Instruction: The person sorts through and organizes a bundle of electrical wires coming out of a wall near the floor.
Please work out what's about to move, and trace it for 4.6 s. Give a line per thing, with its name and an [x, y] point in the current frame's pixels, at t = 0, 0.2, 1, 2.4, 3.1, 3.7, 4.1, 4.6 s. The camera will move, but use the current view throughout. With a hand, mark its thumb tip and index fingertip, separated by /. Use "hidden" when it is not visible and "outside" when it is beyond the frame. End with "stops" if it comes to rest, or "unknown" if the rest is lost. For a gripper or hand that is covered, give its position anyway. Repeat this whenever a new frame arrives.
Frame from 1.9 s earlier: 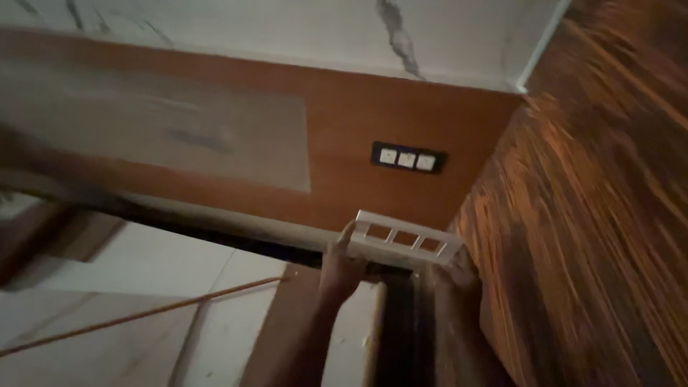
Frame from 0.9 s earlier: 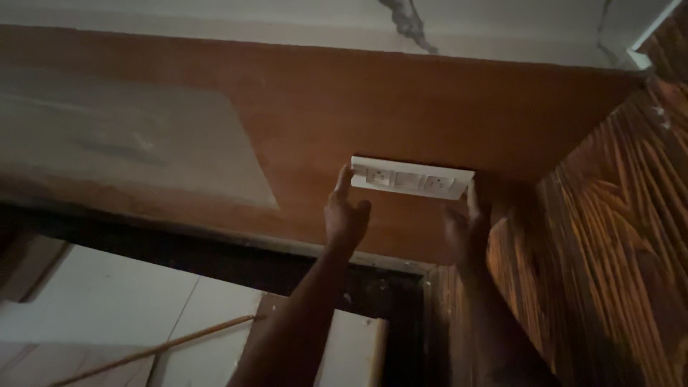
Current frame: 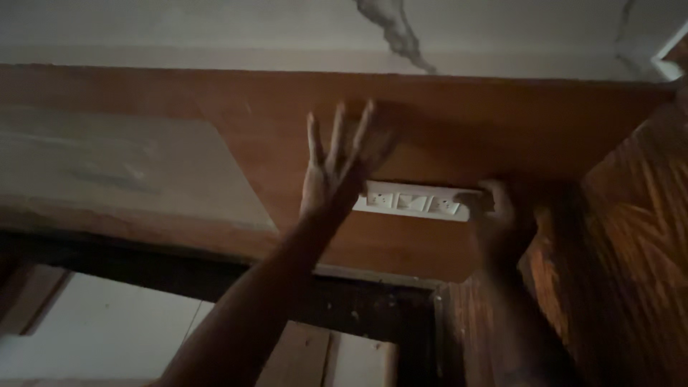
white switch cover plate: [411, 201] [408, 204] [418, 191] [422, 199] [431, 188] [429, 188] [427, 191] [407, 200]
left hand: [364, 190]/[393, 135] [374, 202]/[399, 128] [373, 179]/[404, 117] [371, 159]/[405, 126] [360, 166]/[396, 127] [362, 176]/[397, 135] [365, 177]/[397, 140] [363, 188]/[358, 182]
right hand: [462, 190]/[478, 190] [444, 199]/[466, 200] [420, 225]/[442, 253] [378, 208]/[396, 241] [450, 190]/[468, 205] [414, 206]/[436, 231] [493, 197]/[505, 210] [417, 190]/[450, 203]

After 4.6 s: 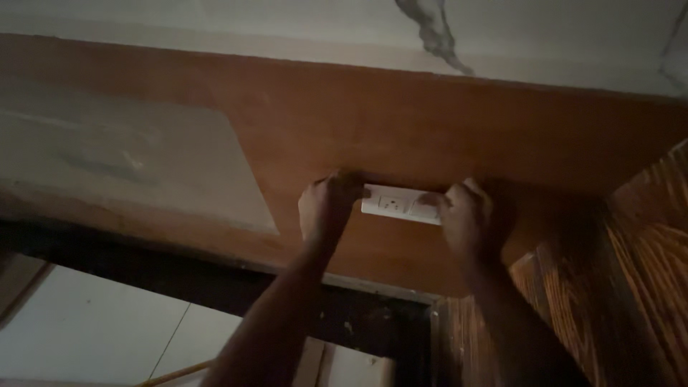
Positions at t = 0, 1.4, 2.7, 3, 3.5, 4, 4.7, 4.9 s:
white switch cover plate: [419, 205] [429, 195] [436, 197] [436, 197] hidden hidden hidden hidden
left hand: [365, 191]/[360, 186] [368, 368]/[359, 369] outside outside outside outside outside unknown
right hand: [419, 195]/[451, 209] [382, 179]/[403, 201] [375, 334]/[374, 352] outside outside outside outside unknown

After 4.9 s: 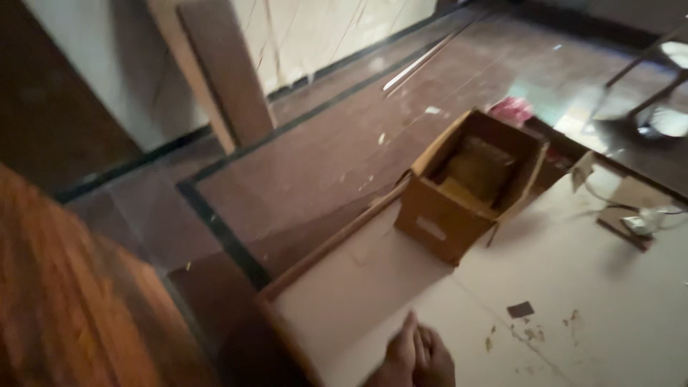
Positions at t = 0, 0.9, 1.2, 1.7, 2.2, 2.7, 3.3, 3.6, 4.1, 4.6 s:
left hand: [413, 312]/[423, 337] [368, 144]/[370, 156] [370, 92]/[373, 102] [387, 61]/[386, 69] [415, 78]/[415, 85] [443, 90]/[442, 96] [465, 94]/[465, 99] [494, 74]/[483, 72] [532, 130]/[529, 135] [618, 160]/[610, 166]
right hand: [419, 328]/[421, 320] [363, 167]/[362, 159] [364, 121]/[362, 121] [381, 73]/[379, 78] [412, 75]/[417, 76] [442, 97]/[449, 106] [471, 84]/[475, 94] [483, 116]/[479, 122] [540, 119]/[534, 131] [647, 140]/[633, 148]

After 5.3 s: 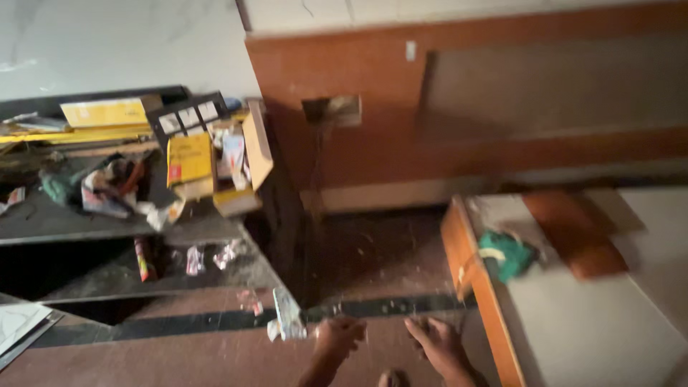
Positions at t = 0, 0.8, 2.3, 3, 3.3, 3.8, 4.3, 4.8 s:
bundle of colored electrical wires: [319, 156] [319, 156] [399, 176] [412, 178] [406, 180] [400, 165] [411, 167] [398, 172]
open yellow cardboard box: [218, 164] [218, 164] [263, 189] [266, 173] [262, 137] stops
left hand: [363, 323]/[364, 329] [365, 222]/[362, 224] [314, 237]/[300, 226] [305, 221]/[277, 205] [362, 209]/[345, 201] [409, 205]/[420, 216] [402, 211]/[408, 217] [395, 217]/[409, 226]
right hand: [409, 322]/[413, 332] [455, 254]/[456, 261] [407, 207]/[401, 220] [417, 208]/[415, 216] [409, 211]/[406, 214] [409, 193]/[405, 202] [428, 213]/[420, 235] [405, 218]/[408, 234]

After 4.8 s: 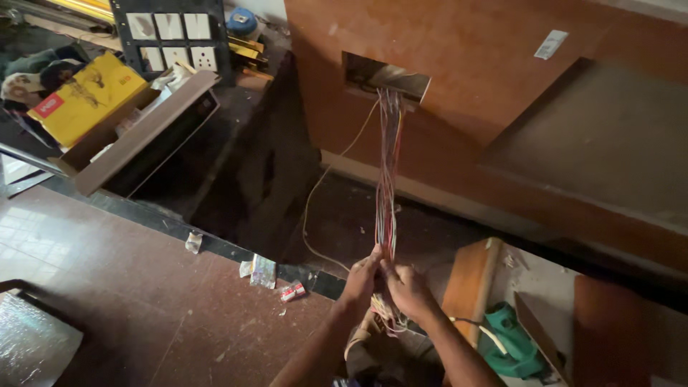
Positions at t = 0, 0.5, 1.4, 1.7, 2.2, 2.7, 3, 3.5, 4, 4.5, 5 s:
bundle of colored electrical wires: [386, 215] [381, 213] [386, 216] [376, 219] [401, 216] [344, 237] [317, 229] [360, 243] [375, 248] [343, 262] [357, 261]
left hand: [376, 249]/[388, 266] [376, 250]/[382, 263] [376, 229]/[389, 242] [359, 218]/[374, 231] [334, 321]/[341, 308] [331, 264]/[337, 289] [314, 231]/[325, 245] [342, 311]/[348, 317] [371, 350]/[370, 347] [338, 350]/[332, 357] [343, 359]/[337, 372]
right hand: [382, 260]/[381, 276] [412, 202]/[409, 216] [381, 338]/[370, 314] [366, 334]/[362, 332] [399, 242]/[389, 242] [378, 286]/[367, 307] [365, 340]/[360, 351] [374, 260]/[350, 269] [402, 248]/[373, 250] [340, 296]/[342, 288] [340, 303]/[340, 304]

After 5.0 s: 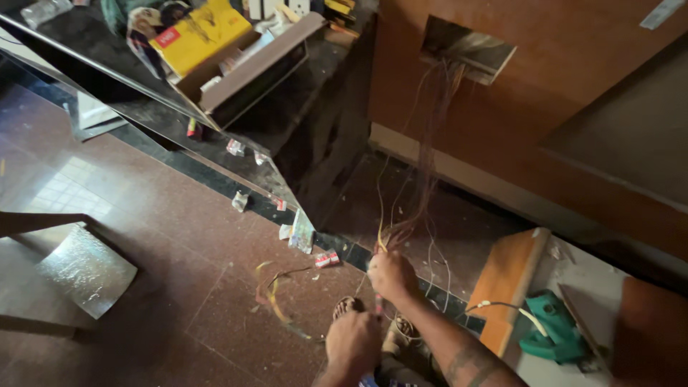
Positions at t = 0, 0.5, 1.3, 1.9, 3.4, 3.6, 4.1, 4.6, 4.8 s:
bundle of colored electrical wires: [393, 236] [358, 231] [403, 260] [376, 255] [393, 256] [375, 251] [365, 253] [355, 241] [339, 239]
left hand: [378, 322]/[371, 334] [367, 292]/[370, 299] [384, 310]/[380, 328] [366, 323]/[359, 328] [379, 293]/[372, 302] [371, 302]/[366, 311] [347, 320]/[334, 308] [306, 271]/[317, 289] [311, 285]/[320, 305]
right hand: [375, 273]/[376, 274] [365, 261]/[364, 259] [402, 313]/[399, 313] [360, 300]/[363, 296] [389, 327]/[390, 331] [394, 283]/[395, 285] [352, 288]/[352, 292] [335, 302]/[330, 301] [319, 306]/[319, 308]

